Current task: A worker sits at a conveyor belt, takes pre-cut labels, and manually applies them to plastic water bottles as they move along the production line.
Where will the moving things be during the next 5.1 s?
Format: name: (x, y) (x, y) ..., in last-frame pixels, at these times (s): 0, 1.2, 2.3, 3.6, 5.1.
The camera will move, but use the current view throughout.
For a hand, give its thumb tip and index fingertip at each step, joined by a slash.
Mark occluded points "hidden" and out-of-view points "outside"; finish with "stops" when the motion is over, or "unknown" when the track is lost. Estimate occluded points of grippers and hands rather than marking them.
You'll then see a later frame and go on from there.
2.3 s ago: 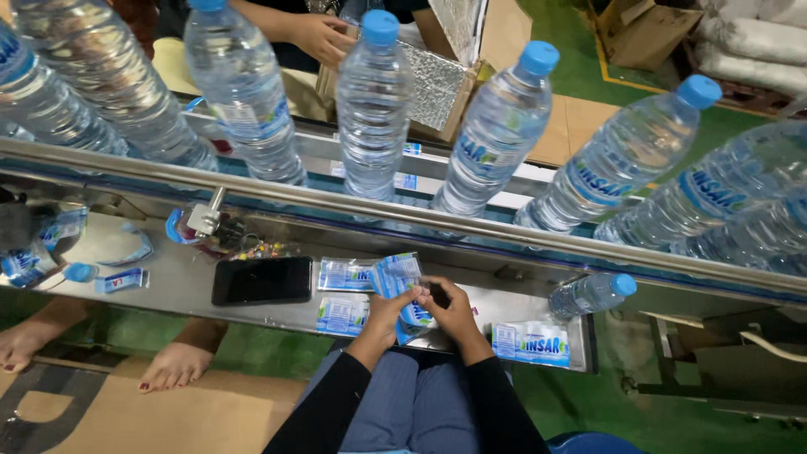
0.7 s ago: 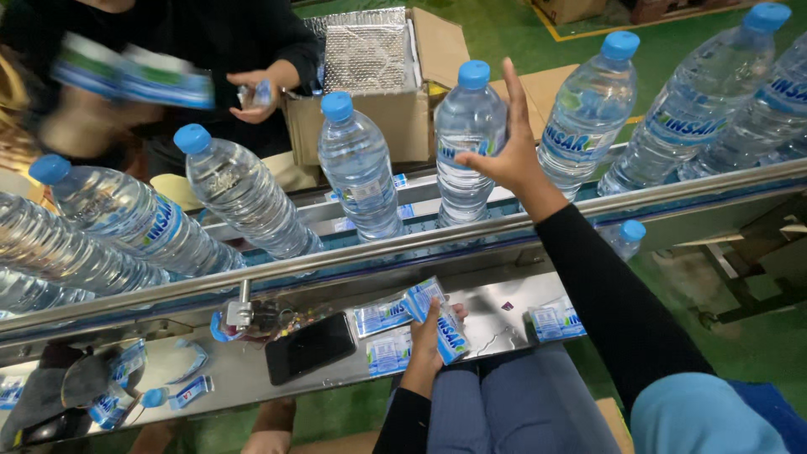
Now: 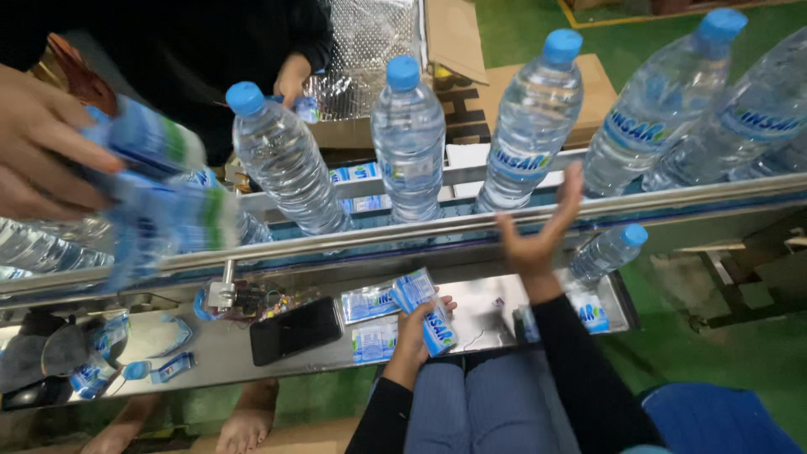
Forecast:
banded bundle of blue labels: (170, 217) (170, 217) (353, 214) (489, 277) (489, 277)
left hand: (437, 300)/(443, 297) (432, 300)/(437, 292) (436, 297)/(438, 296) (447, 300)/(442, 297) (421, 291)/(437, 291)
right hand: (490, 211)/(580, 179) (602, 134)/(746, 57) (338, 242)/(341, 163) (437, 323)/(445, 294) outside

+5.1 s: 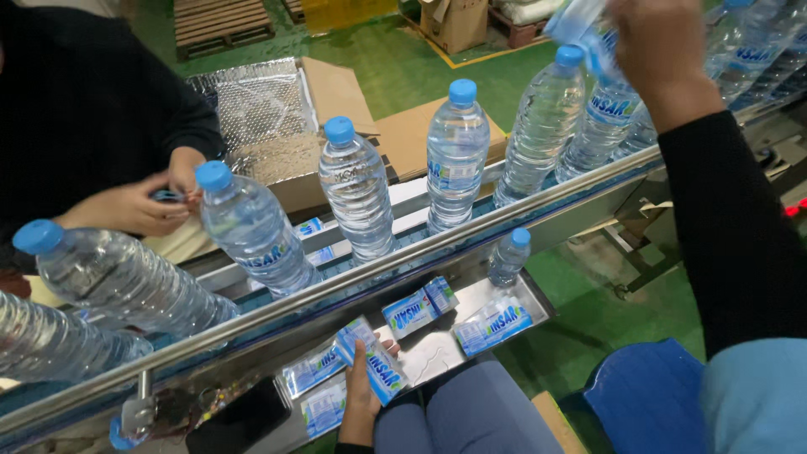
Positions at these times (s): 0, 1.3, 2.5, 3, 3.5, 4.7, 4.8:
stack of blue bottle labels: (371, 359) (366, 363) (359, 377) (369, 374) (365, 367) (365, 374) (365, 375)
blue INSAR sleeve label: (583, 32) hidden (691, 78) (691, 78) (691, 78) hidden hidden
blue INSAR sleeve label: hidden hidden hidden (350, 348) (453, 235) (642, 59) (658, 44)
left hand: (360, 341)/(378, 335) (347, 345)/(373, 340) (373, 360)/(373, 357) (367, 357)/(364, 347) (369, 351)/(373, 345) (359, 352)/(371, 350) (358, 352)/(372, 350)

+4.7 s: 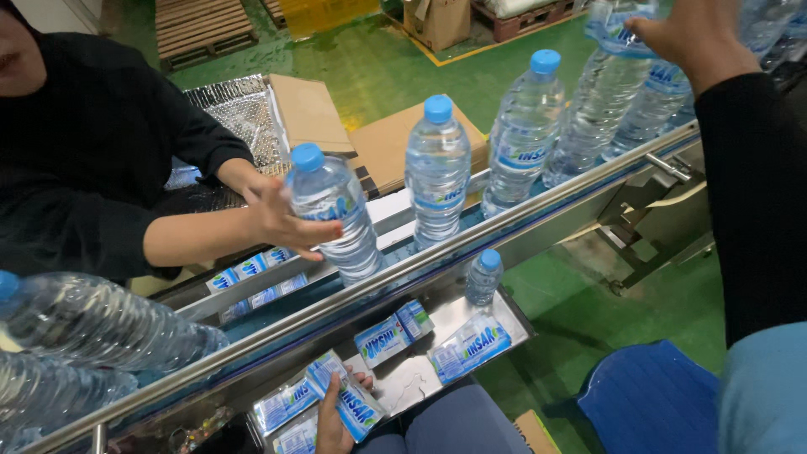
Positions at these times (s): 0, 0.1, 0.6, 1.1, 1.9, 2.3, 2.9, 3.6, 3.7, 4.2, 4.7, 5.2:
stack of blue bottle labels: (345, 396) (345, 397) (340, 400) (340, 406) (352, 414) (359, 403) (343, 392) (347, 389) (346, 390) stops
blue INSAR sleeve label: (605, 61) (621, 44) (640, 71) (663, 82) (666, 71) hidden hidden hidden hidden hidden hidden hidden
blue INSAR sleeve label: hidden hidden hidden hidden (317, 392) (307, 398) (319, 343) (342, 182) (353, 190) (395, 187) (435, 186) (554, 148)
left hand: (337, 374)/(352, 369) (336, 374)/(352, 370) (331, 379)/(347, 376) (335, 385)/(347, 380) (353, 385)/(353, 384) (365, 378)/(361, 368) (330, 372)/(351, 361) (328, 370)/(351, 360) (329, 370)/(350, 360) (331, 372)/(347, 363) (348, 376)/(347, 362) (352, 374)/(352, 374)

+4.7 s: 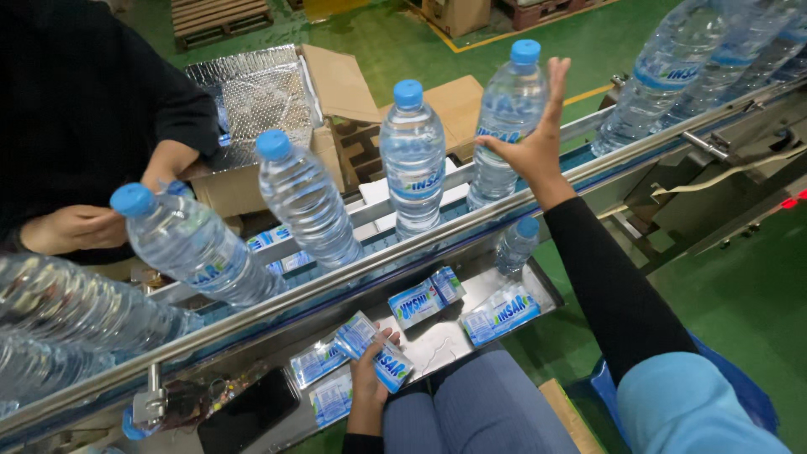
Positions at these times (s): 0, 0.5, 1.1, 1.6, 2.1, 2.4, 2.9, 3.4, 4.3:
blue INSAR sleeve label: (504, 132) (644, 82) (644, 82) (644, 82) (644, 82) (644, 82) (644, 82) (644, 82) hidden
blue INSAR sleeve label: hidden hidden (363, 333) (417, 83) (436, 113) (467, 131) (499, 142) (472, 162) (472, 162)
left hand: (382, 337)/(379, 325) (386, 335)/(385, 336) (383, 335)/(380, 332) (378, 334)/(390, 327) (374, 334)/(387, 328) (374, 334)/(387, 328) (386, 339)/(386, 329) (384, 338)/(384, 339) (358, 336)/(382, 328)
right hand: (475, 137)/(566, 65) (425, 309)/(411, 278) (409, 310)/(409, 308) (468, 107)/(464, 94) (445, 109)/(455, 47) (470, 138)/(505, 62) (492, 144)/(553, 76) (389, 340)/(385, 309) (384, 118)/(384, 62)

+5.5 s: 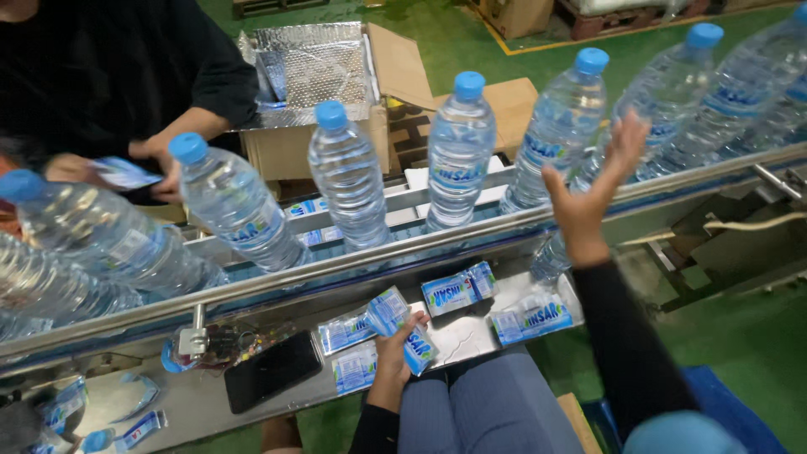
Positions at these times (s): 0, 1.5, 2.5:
blue INSAR sleeve label: hidden (481, 53) (546, 100)
left hand: (416, 318)/(415, 312) (398, 312)/(418, 310) (398, 314)/(417, 314)
right hand: (539, 172)/(622, 128) (477, 88)/(475, 72) (524, 113)/(632, 29)

